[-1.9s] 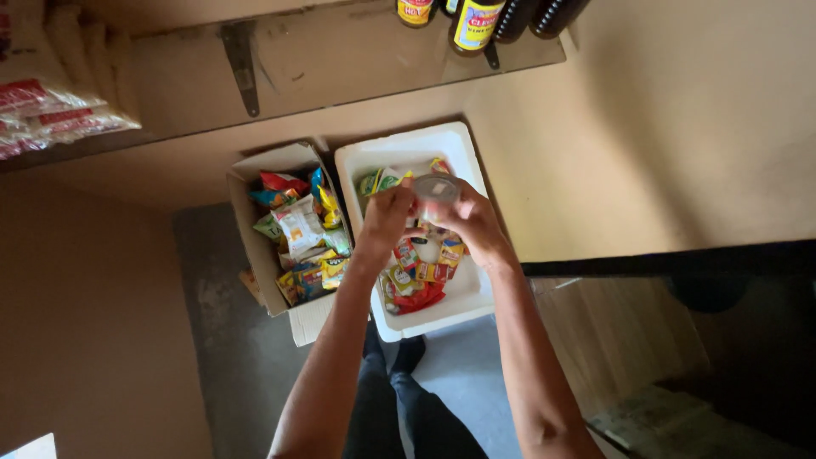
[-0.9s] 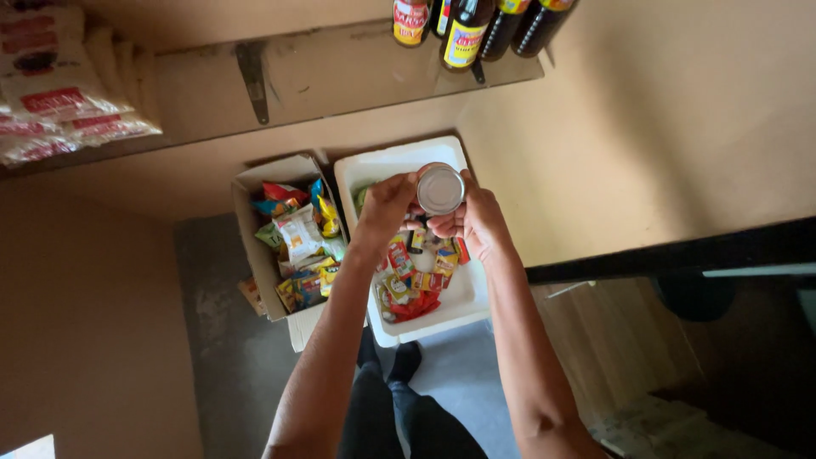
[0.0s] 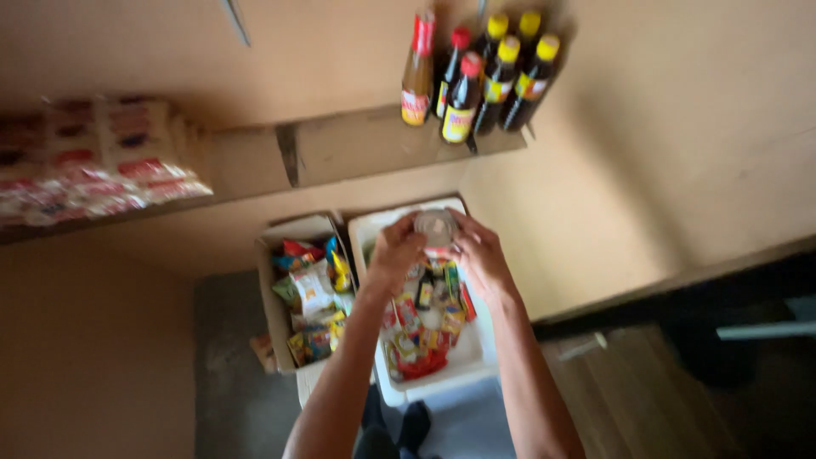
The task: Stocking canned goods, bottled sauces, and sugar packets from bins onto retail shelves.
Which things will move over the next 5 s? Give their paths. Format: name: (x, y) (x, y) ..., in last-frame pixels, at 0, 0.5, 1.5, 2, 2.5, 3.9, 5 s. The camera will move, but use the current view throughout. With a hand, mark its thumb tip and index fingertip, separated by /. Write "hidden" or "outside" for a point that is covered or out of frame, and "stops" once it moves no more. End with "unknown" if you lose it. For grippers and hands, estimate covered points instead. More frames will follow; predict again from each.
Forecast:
small red-labeled tin can: (436, 233) (435, 162) outside outside outside outside outside
left hand: (423, 237)/(426, 212) (422, 190)/(407, 136) outside outside outside outside outside
right hand: (454, 232)/(446, 212) (422, 198)/(456, 136) outside outside outside outside outside

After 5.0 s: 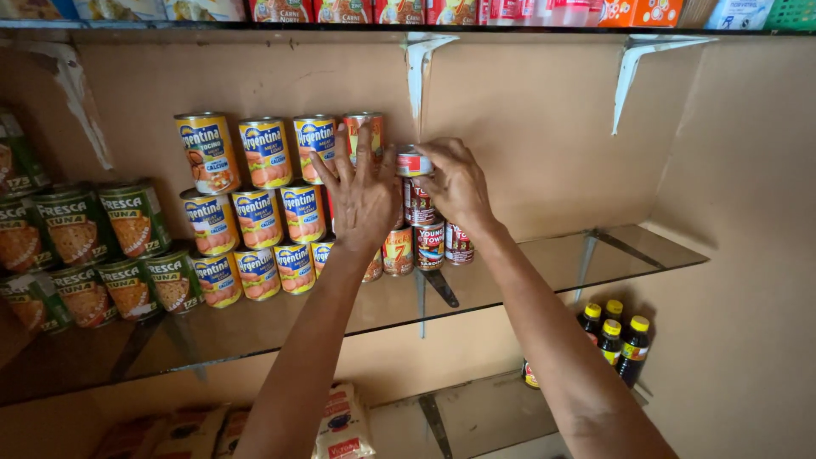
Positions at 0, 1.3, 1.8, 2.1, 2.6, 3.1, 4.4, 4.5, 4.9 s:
left hand: (393, 175)/(389, 146) (516, 248)/(514, 201) (653, 383)/(648, 337) outside/(661, 428) outside outside outside outside outside
right hand: (418, 180)/(418, 145) (526, 251)/(530, 205) (661, 388)/(662, 347) outside/(683, 438) outside outside outside outside outside

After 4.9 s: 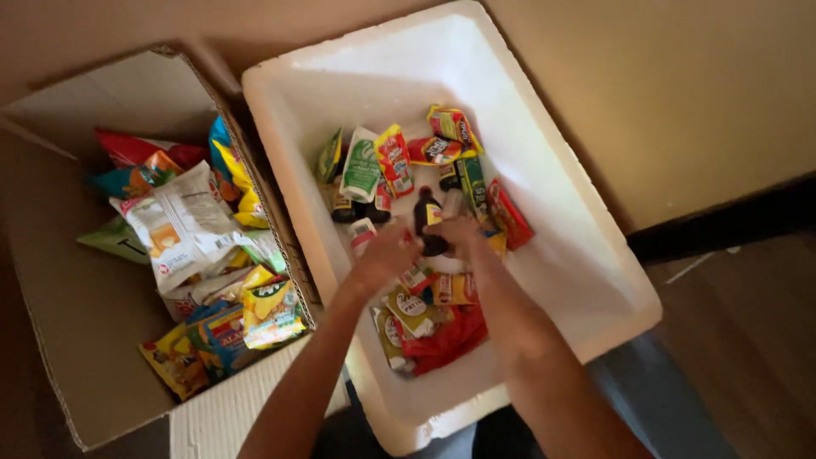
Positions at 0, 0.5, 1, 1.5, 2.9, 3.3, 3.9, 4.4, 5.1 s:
dark sauce bottle with red cap and yellow label: (431, 222) (423, 189) (414, 205) (440, 220) (482, 78) hidden hidden hidden hidden
left hand: (420, 245)/(408, 220) (413, 191)/(420, 186) (371, 184)/(429, 199) (399, 194)/(420, 196) (470, 131)/(416, 53) unknown
right hand: (424, 231)/(431, 219) (424, 227)/(437, 181) (440, 191)/(442, 190) (434, 190)/(435, 170) (449, 143)/(489, 59) outside unknown

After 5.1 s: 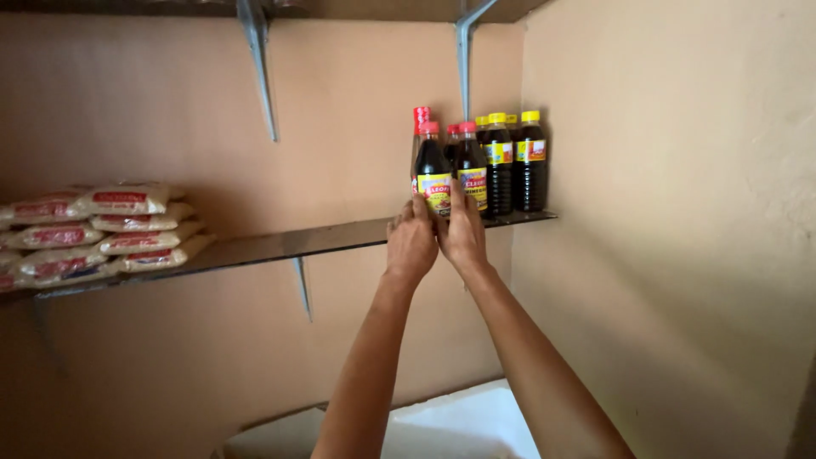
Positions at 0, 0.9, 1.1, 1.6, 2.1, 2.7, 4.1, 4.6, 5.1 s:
dark sauce bottle with red cap and yellow label: (433, 173) (434, 172) (433, 170) (436, 169) (438, 212) stops
left hand: (433, 218)/(417, 195) (434, 240)/(432, 201) (433, 240)/(433, 201) (432, 243)/(436, 203) (460, 277)/(459, 239) (496, 450)/(493, 405) outside outside outside
right hand: (437, 213)/(456, 175) (441, 219)/(444, 202) (442, 222)/(445, 197) (445, 222)/(447, 204) (470, 262)/(467, 234) (506, 437)/(505, 401) outside outside outside

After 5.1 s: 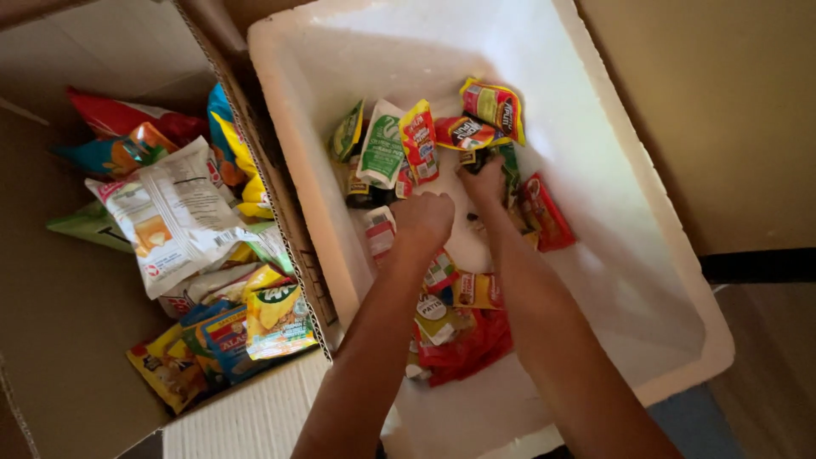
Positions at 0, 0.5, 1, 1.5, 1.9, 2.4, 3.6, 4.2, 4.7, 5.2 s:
dark sauce bottle with red cap and yellow label: (472, 158) (458, 167) (434, 193) (440, 214) (441, 179) (449, 173) (563, 84) hidden hidden hidden
left hand: (436, 219)/(436, 212) (436, 189)/(431, 190) (423, 133)/(420, 132) (409, 146)/(417, 153) (442, 185)/(439, 170) (447, 184)/(437, 155) (496, 108)/outside unknown
right hand: (455, 167)/(490, 155) (469, 162)/(471, 172) (464, 218)/(452, 190) (439, 239)/(442, 205) (445, 207)/(439, 189) (440, 201)/(442, 170) (469, 105)/(527, 14) unknown

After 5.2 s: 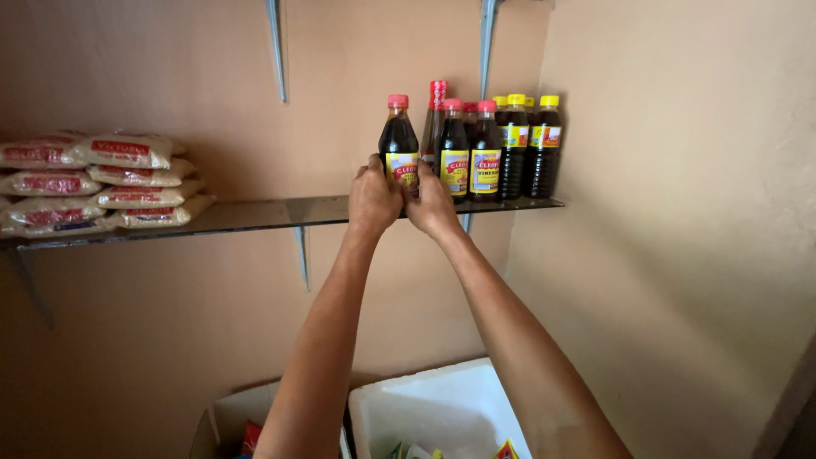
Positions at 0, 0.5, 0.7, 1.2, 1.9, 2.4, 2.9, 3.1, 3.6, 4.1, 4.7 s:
left hand: (395, 182)/(379, 165) (395, 181)/(379, 175) (396, 186)/(381, 173) (393, 191)/(388, 167) (388, 197)/(391, 170) (397, 198)/(389, 171) (397, 192)/(387, 171) (398, 192)/(387, 171) (398, 195)/(389, 173) (401, 193)/(391, 172) (412, 195)/(405, 161)
right hand: (402, 185)/(414, 160) (400, 184)/(414, 169) (403, 182)/(410, 168) (406, 184)/(403, 161) (408, 192)/(404, 173) (404, 197)/(400, 176) (404, 196)/(405, 194) (405, 199)/(404, 197) (407, 202)/(407, 200) (408, 197)/(406, 196) (423, 198)/(418, 170)

